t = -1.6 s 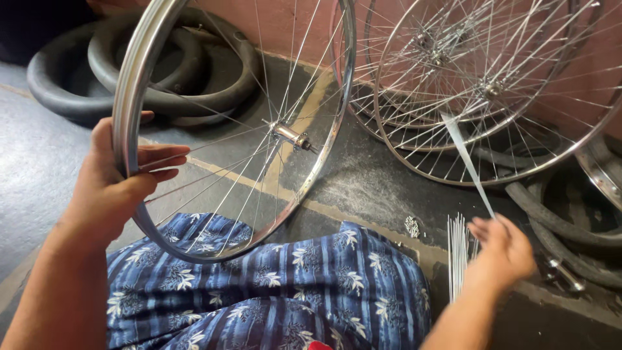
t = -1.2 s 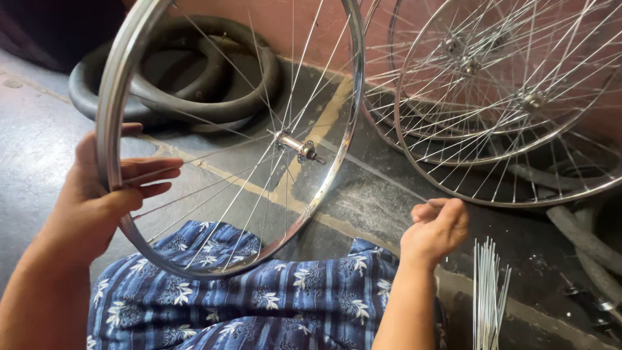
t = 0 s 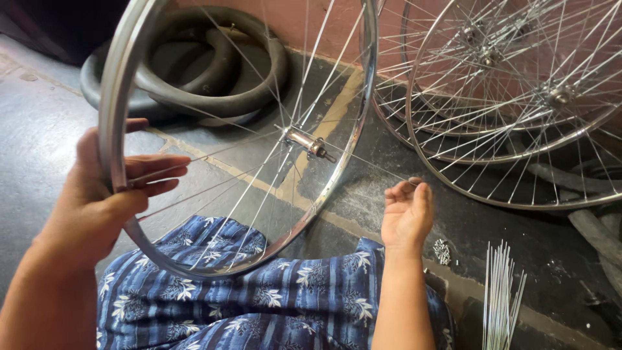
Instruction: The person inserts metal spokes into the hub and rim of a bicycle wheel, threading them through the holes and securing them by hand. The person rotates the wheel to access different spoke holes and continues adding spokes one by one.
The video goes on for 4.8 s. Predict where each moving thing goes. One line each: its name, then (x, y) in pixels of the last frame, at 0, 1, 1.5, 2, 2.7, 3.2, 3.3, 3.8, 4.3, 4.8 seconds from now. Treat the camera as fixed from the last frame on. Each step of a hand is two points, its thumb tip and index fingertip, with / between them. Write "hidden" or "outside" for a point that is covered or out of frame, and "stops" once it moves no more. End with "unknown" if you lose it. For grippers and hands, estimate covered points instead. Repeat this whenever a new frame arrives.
partly laced bicycle wheel: (260, 131) (287, 139) (281, 143) (277, 146) (287, 148) (278, 150) (276, 150) (282, 148) (291, 143) (290, 128)
single metal spoke: (364, 162) (282, 108) (272, 118) (259, 110) (271, 76) (300, 73) (292, 78) (270, 94) (234, 153) hidden
left hand: (141, 201)/(135, 124) (162, 148)/(211, 128) (265, 113)/(266, 112) (231, 88)/(230, 84) (311, 70)/(244, 38) (300, 49)/(308, 28) (288, 44)/(305, 31) (242, 53)/(264, 42) (140, 163)/(181, 162) (195, 129)/(210, 103)
right hand: (429, 186)/(417, 182) (346, 182)/(345, 159) (349, 186)/(347, 161) (346, 189)/(338, 167) (341, 194)/(333, 172) (338, 193)/(332, 171) (336, 193)/(330, 171) (342, 191)/(335, 169) (345, 188)/(345, 162) (419, 221)/(431, 210)

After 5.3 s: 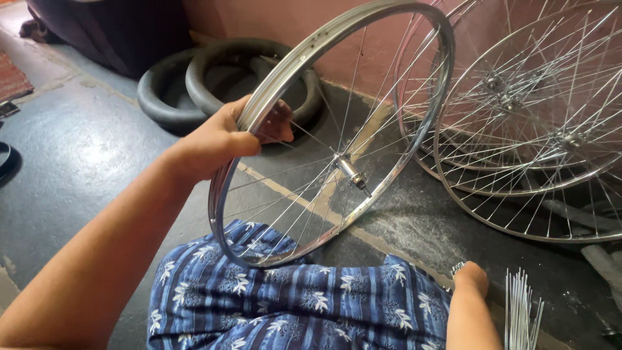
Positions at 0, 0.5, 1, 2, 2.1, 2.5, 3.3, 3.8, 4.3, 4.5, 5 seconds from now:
partly laced bicycle wheel: (336, 146) (326, 149) (329, 158) (336, 154) (335, 155) (347, 156) (358, 159) (354, 161) (353, 160) stops
small metal spoke nipple: hidden hidden (412, 288) hidden hidden hidden (412, 229) (389, 196) (382, 194) (374, 191) (375, 192)
left hand: (256, 149)/(286, 114) (254, 145)/(286, 99) (280, 212)/(296, 157) (342, 191)/(356, 178) (352, 187)/(362, 182) (371, 203)/(377, 201) (382, 196)/(389, 195) (383, 198)/(391, 195) (379, 192)/(387, 188) (375, 191)/(384, 186) (373, 195)/(383, 190)
right hand: (461, 261)/(466, 266) (468, 259)/(468, 254) (417, 282)/(415, 279) (323, 294)/(324, 287) (327, 302)/(328, 295) (340, 308)/(344, 299) (417, 237)/(417, 224) (394, 204)/(392, 192) (383, 203)/(385, 195) (376, 201)/(377, 192) (377, 209)/(374, 196)

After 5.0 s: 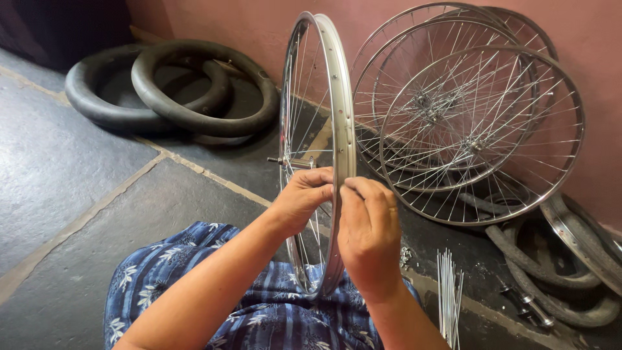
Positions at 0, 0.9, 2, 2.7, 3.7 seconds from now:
partly laced bicycle wheel: (317, 157) (314, 157) (309, 157) (307, 158) (281, 150)
left hand: (336, 190)/(344, 186) (335, 196)/(345, 196) (326, 197)/(335, 193) (328, 189)/(338, 197) (251, 205)/(255, 141)
right hand: (345, 198)/(344, 186) (336, 265)/(351, 239) (328, 264)/(340, 241) (324, 264)/(336, 241) (261, 288)/(259, 263)

